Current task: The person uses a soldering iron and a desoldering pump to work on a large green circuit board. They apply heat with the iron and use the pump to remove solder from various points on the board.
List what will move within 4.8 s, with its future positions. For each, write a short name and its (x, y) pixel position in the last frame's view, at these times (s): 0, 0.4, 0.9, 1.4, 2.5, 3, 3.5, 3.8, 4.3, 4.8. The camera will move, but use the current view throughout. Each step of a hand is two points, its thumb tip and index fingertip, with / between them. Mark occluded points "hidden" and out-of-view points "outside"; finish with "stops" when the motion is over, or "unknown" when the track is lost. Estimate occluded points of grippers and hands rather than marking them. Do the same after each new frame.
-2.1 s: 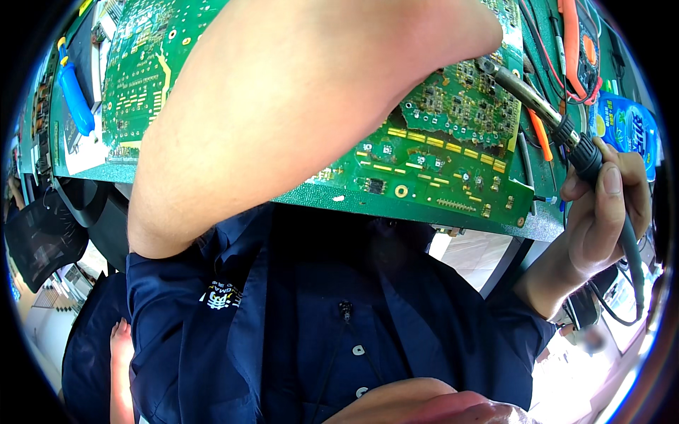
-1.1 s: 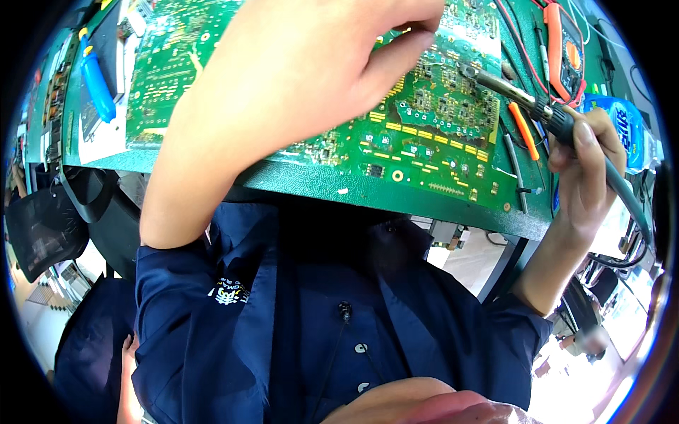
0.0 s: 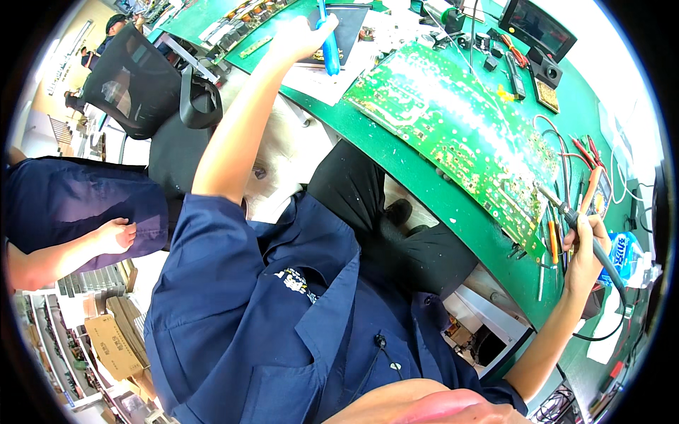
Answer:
soldering iron: (573, 218) (571, 213) (571, 217) (572, 216) (572, 216) (574, 219) (600, 235) (595, 240) (577, 230) (565, 232)
blue desoldering pump: (328, 40) (309, 26) (453, 74) (552, 164) (553, 181) (522, 103) (333, 53) (337, 58) (357, 75) (316, 36)
left hand: (338, 27)/(312, 25) (339, 0)/(337, 10) outside (564, 57)/(557, 74) (563, 79)/(557, 91) (500, 40)/(505, 53) (236, 18)/(249, 25) (245, 18)/(260, 21) (283, 21)/(284, 18) outside
right hand: (586, 216)/(578, 225) (587, 223)/(580, 234) (582, 218)/(575, 224) (582, 217)/(574, 225) (584, 218)/(576, 222) (587, 219)/(578, 220) (614, 240)/(602, 225) (609, 246)/(599, 233) (582, 243)/(587, 226) (565, 252)/(574, 228)

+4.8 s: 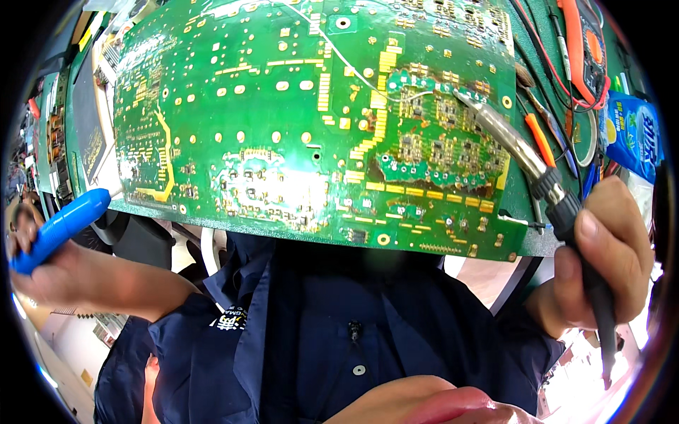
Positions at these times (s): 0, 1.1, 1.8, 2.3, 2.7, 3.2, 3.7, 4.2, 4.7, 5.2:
soldering iron: (562, 210) (538, 225) (541, 224) (549, 213) (592, 202) (564, 214) (562, 221) (554, 218) (553, 215) hidden
blue desoldering pump: (53, 233) (93, 170) (93, 169) (94, 168) (97, 166) (96, 167) (98, 169) (99, 170) (101, 164) (90, 241)
large green circuit board: (302, 122) (300, 110) (299, 111) (298, 111) (301, 115) (302, 114) (304, 114) (305, 111) (305, 110) (254, 110)
right hand: (561, 256)/(584, 217) (528, 261)/(556, 240) (530, 251)/(558, 234) (539, 248)/(569, 224) (586, 255)/(609, 220) (558, 256)/(581, 234) (555, 262)/(577, 238) (548, 253)/(572, 236) (553, 260)/(586, 228) unknown

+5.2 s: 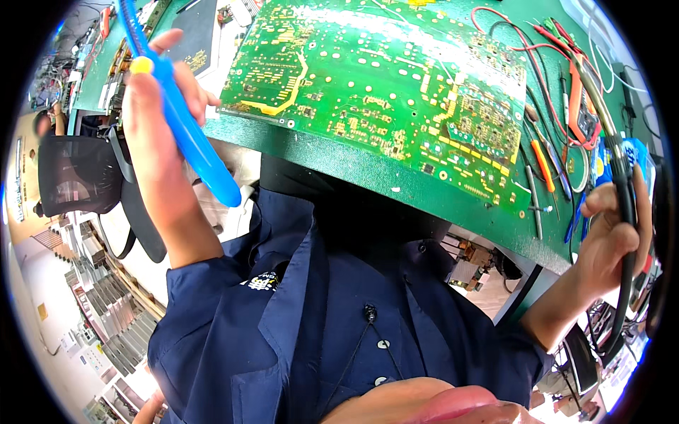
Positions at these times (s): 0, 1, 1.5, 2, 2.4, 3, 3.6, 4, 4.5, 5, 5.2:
soldering iron: (622, 182) (530, 242) (539, 255) (641, 198) (614, 181) (597, 137) (573, 158) (566, 163) stops
blue desoldering pump: (178, 117) (355, 187) (388, 181) (177, 116) (206, 43) (195, 44) stops
silver solder wire: (430, 48) (430, 48) (430, 48) (430, 48) (440, 66) (454, 93) (470, 93) hidden hidden hidden hidden
left hand: (136, 73)/(189, 37) (458, 231)/(481, 213) (473, 266)/(475, 255) (217, 39)/(199, 26) (199, 14)/(178, 27) (454, 93)/(459, 79) (452, 80)/(466, 81) unknown
right hand: (634, 243)/(630, 156) (511, 363)/(519, 256) (502, 339)/(520, 275) (627, 269)/(645, 193) (636, 287)/(621, 138) (614, 165)/(600, 120) (589, 161)/(578, 137) (583, 175)/(576, 147) stops

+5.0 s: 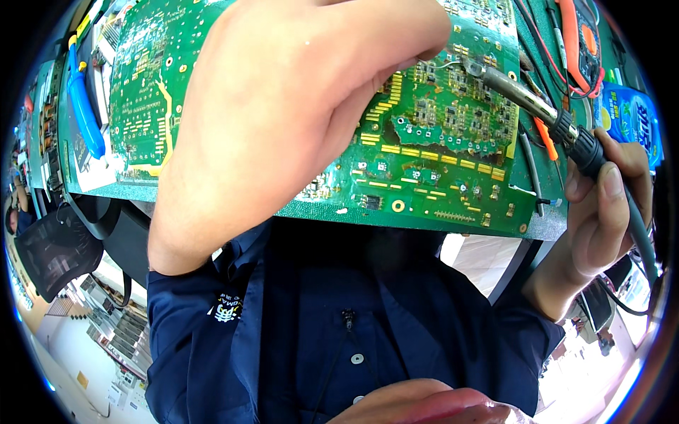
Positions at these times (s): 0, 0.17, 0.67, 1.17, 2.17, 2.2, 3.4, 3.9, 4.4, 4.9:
soldering iron: (586, 152) (584, 151) (581, 153) (583, 150) (578, 156) (579, 155) (582, 140) (571, 120) (565, 113) (573, 116)
right hand: (611, 176)/(596, 124) (611, 176)/(596, 123) (609, 174)/(595, 126) (610, 169)/(595, 118) (606, 177)/(594, 130) (606, 176)/(594, 128) (612, 166)/(589, 116) (604, 140)/(585, 109) (596, 125)/(582, 104) (599, 132)/(581, 111)

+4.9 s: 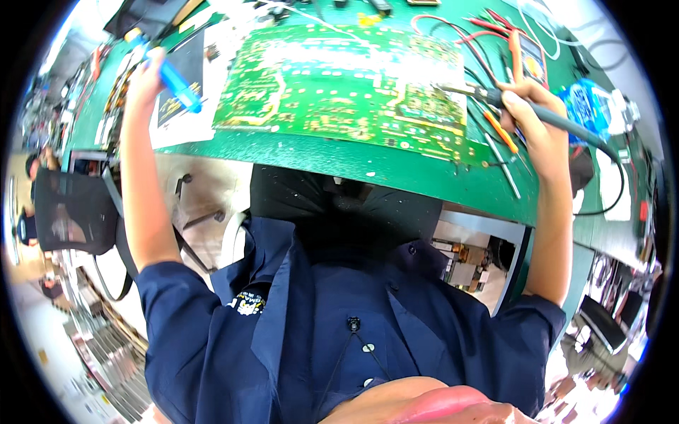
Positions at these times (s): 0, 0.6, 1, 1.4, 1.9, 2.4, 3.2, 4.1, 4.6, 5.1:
soldering iron: (494, 98) (496, 100) (497, 101) (497, 97) (493, 95) (491, 94) (495, 95) (531, 99) (551, 79) (486, 116)
blue desoldering pump: (170, 76) (178, 142) (172, 149) (214, 70) (385, 54) (393, 61) (410, 78) (139, 134) (119, 163) (385, 172)
left hand: (160, 53)/(163, 61) (145, 125)/(174, 102) (135, 139)/(158, 116) (103, 86)/(147, 53) outside outside outside/(343, 4) (80, 161)/(109, 118) (92, 148)/(116, 122) (367, 169)/(377, 137)
right hand: (509, 97)/(501, 95) (511, 97)/(501, 93) (513, 100)/(503, 93) (514, 96)/(502, 90) (509, 93)/(496, 87) (507, 91)/(494, 86) (512, 92)/(497, 86) (552, 104)/(528, 83) (577, 110)/(554, 68) (585, 229)/(488, 113)

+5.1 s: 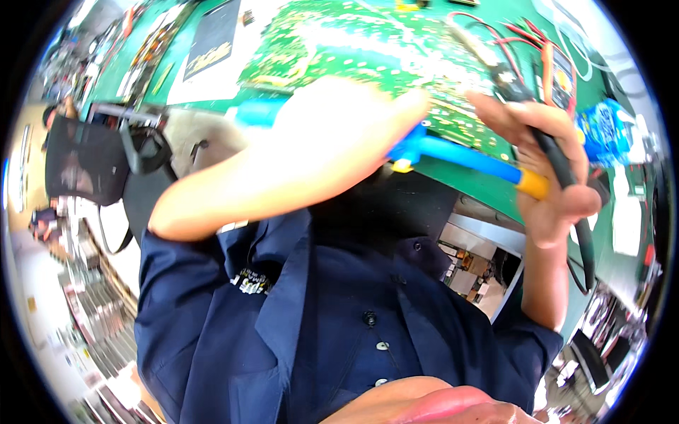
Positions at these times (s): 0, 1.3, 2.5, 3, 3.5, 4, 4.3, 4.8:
soldering iron: (517, 95) (573, 80) (550, 74) (543, 103) (544, 105) (546, 111) stops
blue desoldering pump: (408, 143) (201, 72) (225, 35) stops
silver solder wire: (405, 35) (405, 35) (437, 66) (446, 77) hidden hidden hidden hidden
left hand: (390, 139)/(406, 107) (222, 28)/(209, 29) (424, 52)/(429, 47) (419, 68)/(423, 63) unknown
right hand: (607, 226)/(518, 96) (595, 119)/(570, 71) (566, 73)/(550, 64) (555, 88)/(545, 89) (558, 91)/(547, 95) (559, 93)/(549, 102) (563, 102)/(548, 100) (557, 102)/(545, 100)

